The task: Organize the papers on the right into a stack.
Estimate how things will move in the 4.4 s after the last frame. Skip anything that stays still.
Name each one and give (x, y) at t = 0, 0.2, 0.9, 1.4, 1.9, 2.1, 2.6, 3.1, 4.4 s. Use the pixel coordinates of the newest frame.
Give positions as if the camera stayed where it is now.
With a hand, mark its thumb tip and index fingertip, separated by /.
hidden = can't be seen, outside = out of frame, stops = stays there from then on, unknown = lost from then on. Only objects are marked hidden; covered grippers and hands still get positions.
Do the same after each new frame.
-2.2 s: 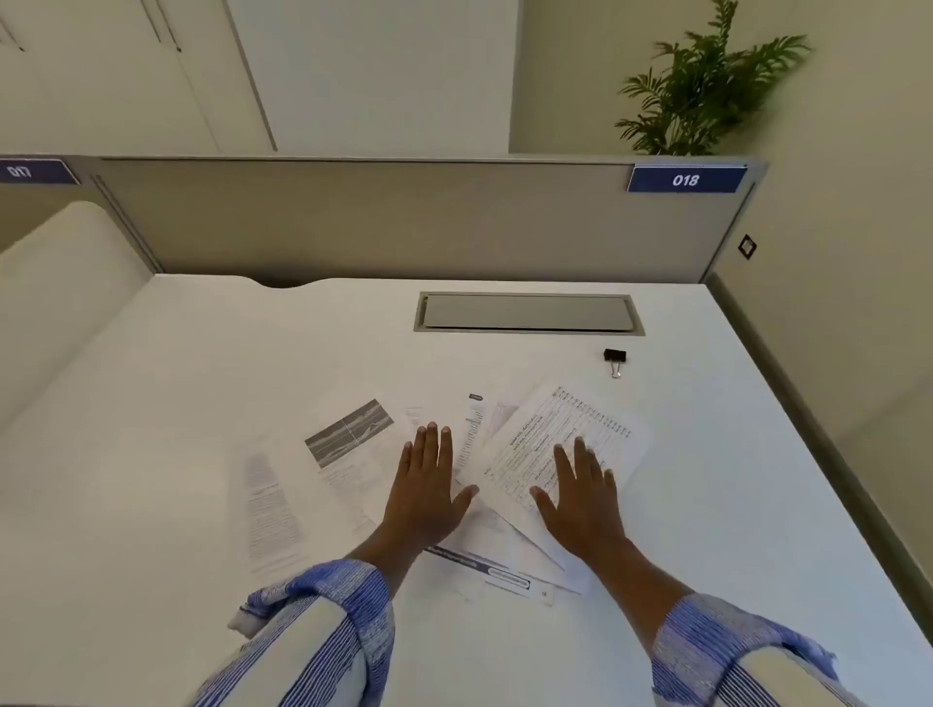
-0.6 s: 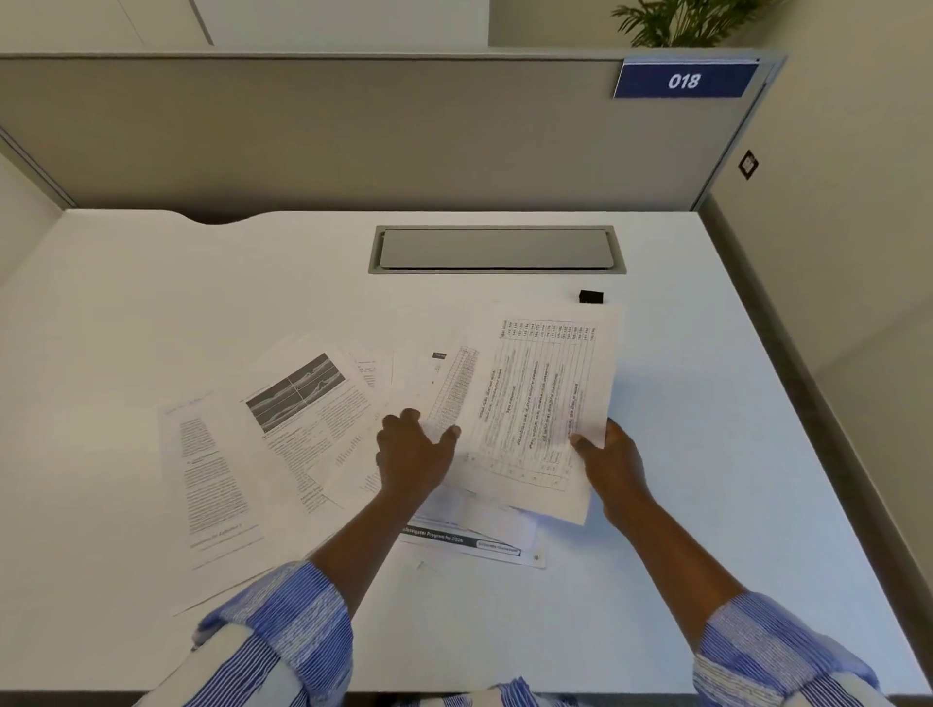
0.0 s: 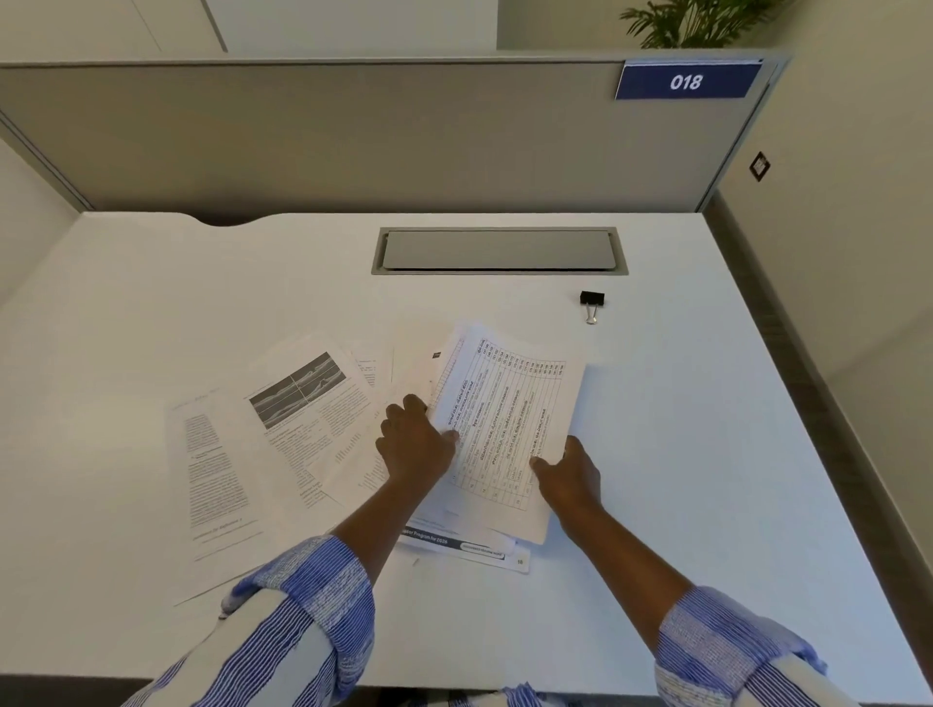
papers with printed table: (503, 430) (502, 430) (499, 406) (512, 366) (652, 446) stops
worksheet papers with photo: (464, 542) (464, 542) (464, 542) (464, 542) (464, 542) (464, 542) (471, 455) (452, 455) (432, 364)
left hand: (455, 432)/(422, 413) (455, 430)/(425, 410) (455, 408)/(447, 386) (454, 417)/(448, 400) (591, 472)/(584, 450) (607, 479)/(583, 456) (421, 446)/(373, 435) (417, 452)/(362, 430) (371, 415)/(379, 393)
right hand: (536, 457)/(548, 444) (536, 458)/(547, 445) (555, 409)/(551, 390) (589, 412)/(579, 401) (726, 466)/(718, 461) (728, 473)/(738, 467) (522, 444)/(545, 440) (498, 453)/(514, 451) (495, 405)/(499, 391)

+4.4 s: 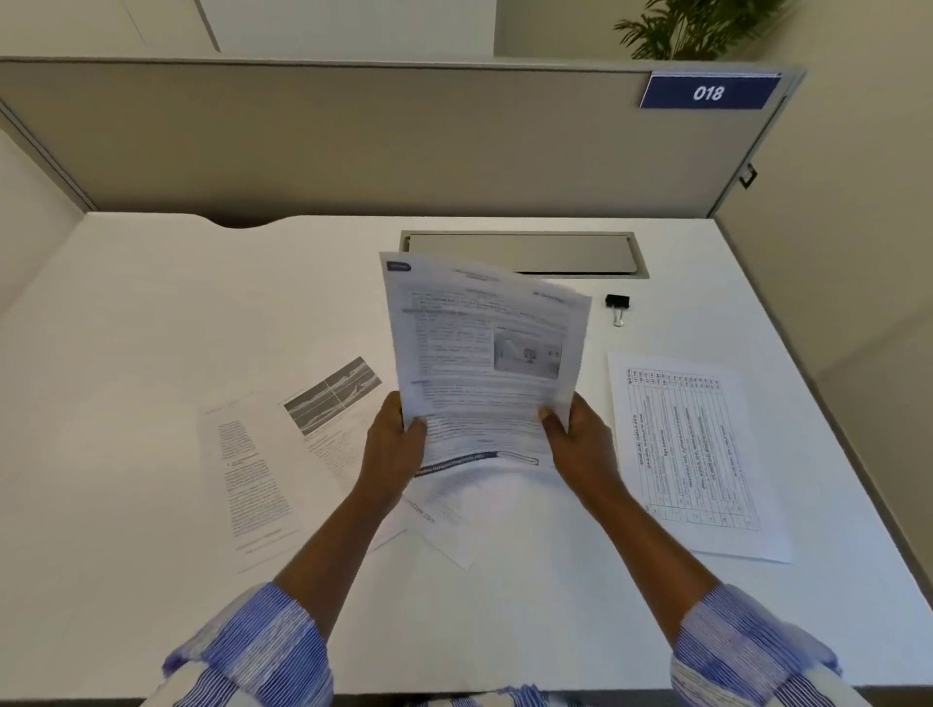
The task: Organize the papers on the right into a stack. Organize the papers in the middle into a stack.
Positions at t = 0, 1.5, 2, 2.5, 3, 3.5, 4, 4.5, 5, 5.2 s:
worksheet papers with photo: (484, 367) (684, 448) stops
two-column index sheets: (437, 513) (437, 513) (455, 455) (437, 474) (428, 479) (427, 482) (428, 485) (427, 483) (423, 468) (415, 450)
sheet with dark banner: (341, 420) (341, 420) (341, 420) (356, 444) (351, 459) (357, 458) (358, 453) (349, 449) (337, 439) (350, 427)
left hand: (420, 419)/(427, 397) (435, 436)/(384, 429) (428, 451)/(388, 428) (334, 427)/(279, 410) (331, 434)/(271, 393) (342, 431)/(286, 388) (336, 431)/(301, 386) (293, 385)/(299, 368) (305, 361)/(324, 357) (326, 351)/(339, 352)
right hand: (547, 407)/(548, 393) (541, 442)/(551, 454) (489, 454)/(488, 460) (508, 458)/(503, 446) (496, 459)/(491, 451) (496, 459)/(492, 455) (493, 460)/(490, 454) (489, 458)/(487, 455) (484, 445)/(482, 431) (475, 424)/(477, 415)

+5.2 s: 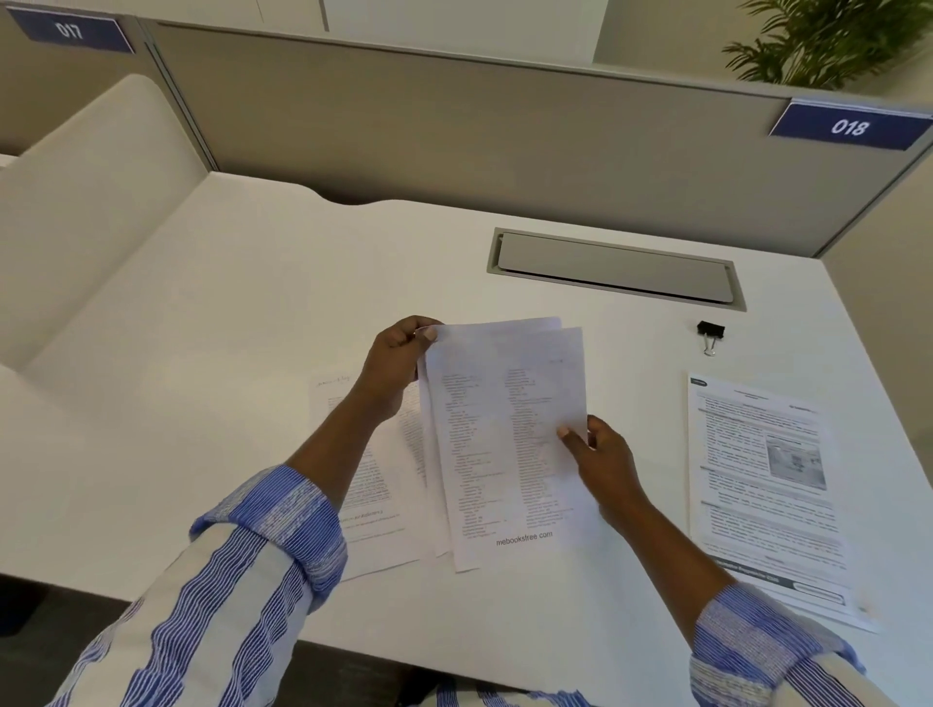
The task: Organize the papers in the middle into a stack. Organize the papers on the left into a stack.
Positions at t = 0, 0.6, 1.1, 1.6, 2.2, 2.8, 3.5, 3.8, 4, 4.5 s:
two-column index sheets: (510, 442) (559, 367) (584, 362) (760, 462) (776, 477) stops
sheet with dark banner: (434, 408) (549, 352) (584, 359) (761, 458) hidden hidden hidden hidden hidden hidden
two-column text sheets: hidden (458, 444) (458, 444) (458, 444) (458, 444) (463, 438) (470, 425) (514, 394) (530, 401) (646, 428)
left hand: (433, 331)/(445, 335) (501, 342)/(498, 323) (516, 396)/(516, 383) (680, 467)/(685, 455) (682, 479)/(662, 459) (421, 471)/(366, 480) (461, 433)/(458, 417) (486, 430)/(484, 409) (493, 418)/(483, 409) (577, 435)/(574, 419)
right hand: (562, 427)/(562, 418) (618, 376)/(618, 356) (650, 405)/(647, 405) (835, 498)/(827, 494) (798, 488)/(830, 480) (519, 438)/(544, 425) (501, 455)/(532, 431) (553, 392)/(542, 399) (567, 399)/(566, 396) (694, 434)/(695, 408)

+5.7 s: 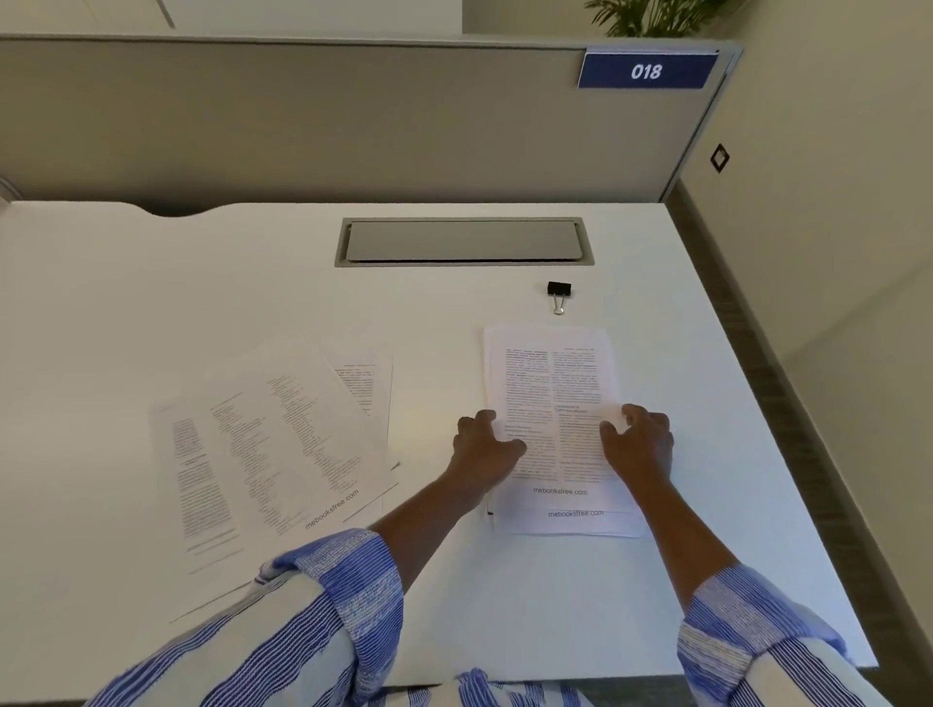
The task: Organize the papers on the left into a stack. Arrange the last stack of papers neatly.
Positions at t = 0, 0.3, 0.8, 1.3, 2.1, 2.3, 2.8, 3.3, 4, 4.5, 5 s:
two-column text sheets: (557, 426) (524, 418) (524, 418) (524, 418) (524, 418) (524, 418) (524, 418) hidden hidden hidden hidden
two-column index sheets: (292, 449) (292, 449) (278, 442) (301, 415) (345, 335) (346, 356) (507, 402) (527, 417) stops
stack of papers with letter page: (201, 488) (201, 488) (201, 488) (201, 488) (201, 488) (201, 488) (201, 488) (201, 488) (237, 468) (273, 435) (281, 435)
left hand: (523, 440)/(495, 412) (411, 424)/(392, 410) (266, 461)/(220, 481) (259, 456)/(218, 473) (270, 375)/(263, 350) (286, 423)/(287, 394) (446, 428)/(444, 419) (432, 433)/(425, 428) (252, 480)/(177, 507) (280, 464)/(201, 467) (282, 463)/(240, 448)
right hand: (605, 428)/(626, 414) (516, 403)/(543, 376) (333, 446)/(370, 416) (332, 427)/(340, 416) (410, 375)/(404, 361) (422, 396)/(414, 378) (579, 422)/(574, 414) (574, 425)/(589, 411) (331, 433)/(377, 425) (330, 435)/(371, 422) (308, 441)/(354, 426)

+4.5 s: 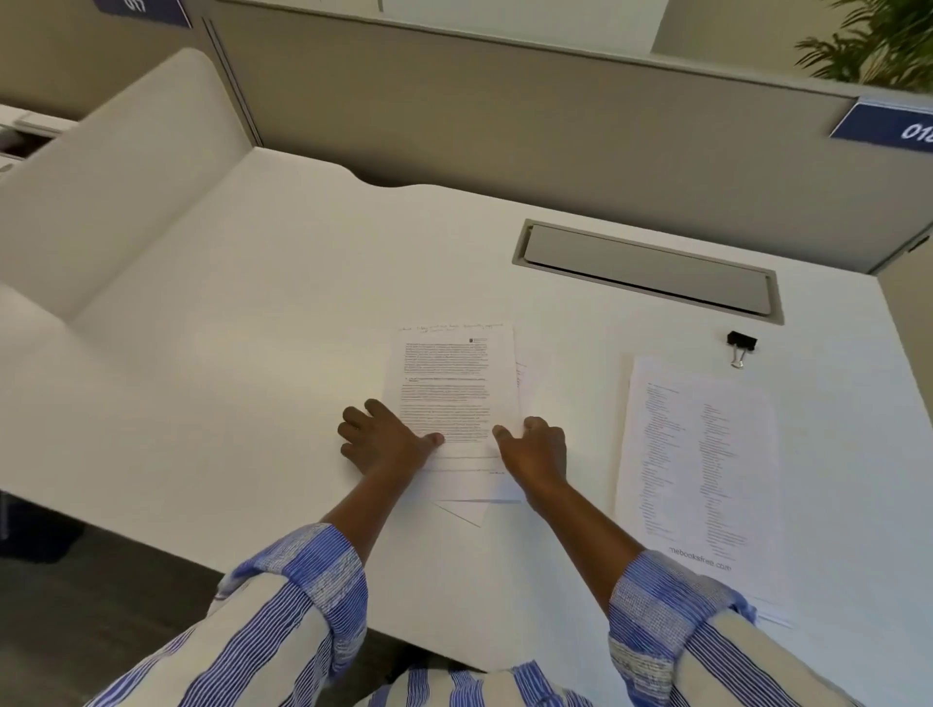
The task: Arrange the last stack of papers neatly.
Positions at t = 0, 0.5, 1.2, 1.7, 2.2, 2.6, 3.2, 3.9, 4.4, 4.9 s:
stack of papers with letter page: (452, 408) (448, 410) (599, 387) (799, 505) (859, 520) (894, 533) (916, 510) (853, 435) (790, 410) (760, 385)
left hand: (441, 435)/(375, 416) (443, 434)/(407, 409) (529, 378)/(525, 374) (636, 484)/(628, 474) (659, 482)/(621, 457) (698, 462)/(677, 465) (657, 454)/(657, 428) (571, 384)/(564, 345) (571, 372)/(567, 351) (567, 354)/(558, 338)
right hand: (498, 423)/(528, 421) (480, 423)/(512, 421) (624, 393)/(629, 378) (759, 486)/(770, 487) (729, 503)/(774, 507) (729, 506)/(773, 504) (763, 467)/(763, 473) (713, 420)/(726, 390) (694, 411)/(709, 379) (696, 399)/(701, 378)

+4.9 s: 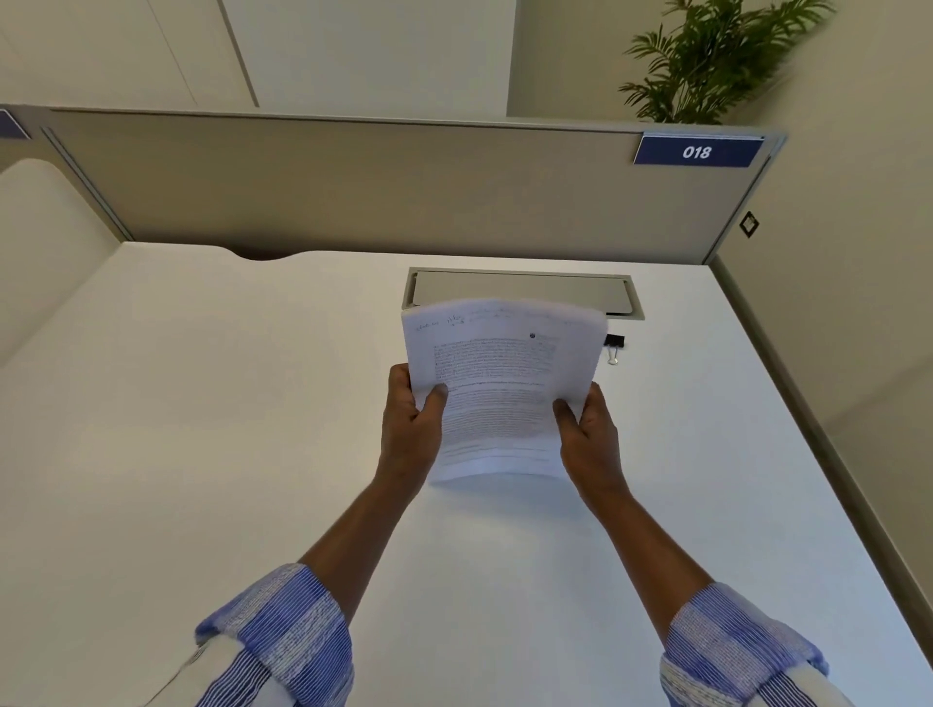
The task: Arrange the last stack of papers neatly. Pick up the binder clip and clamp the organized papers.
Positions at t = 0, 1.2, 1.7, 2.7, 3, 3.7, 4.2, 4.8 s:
stack of papers with letter page: (500, 389) (477, 390) (485, 408) (497, 465) (503, 436) (502, 419) (497, 470) (497, 470)
left hand: (441, 387)/(430, 374) (372, 407)/(373, 385) (390, 434)/(384, 398) (430, 392)/(425, 396) (445, 441)/(448, 433) (445, 428)/(442, 418) (421, 449)/(402, 442) (411, 459)/(399, 430)
right hand: (561, 402)/(562, 382) (577, 402)/(572, 377) (573, 433)/(572, 403) (537, 441)/(536, 426) (547, 422)/(548, 408) (557, 410)/(558, 407) (572, 428)/(585, 419) (598, 341)/(612, 335)

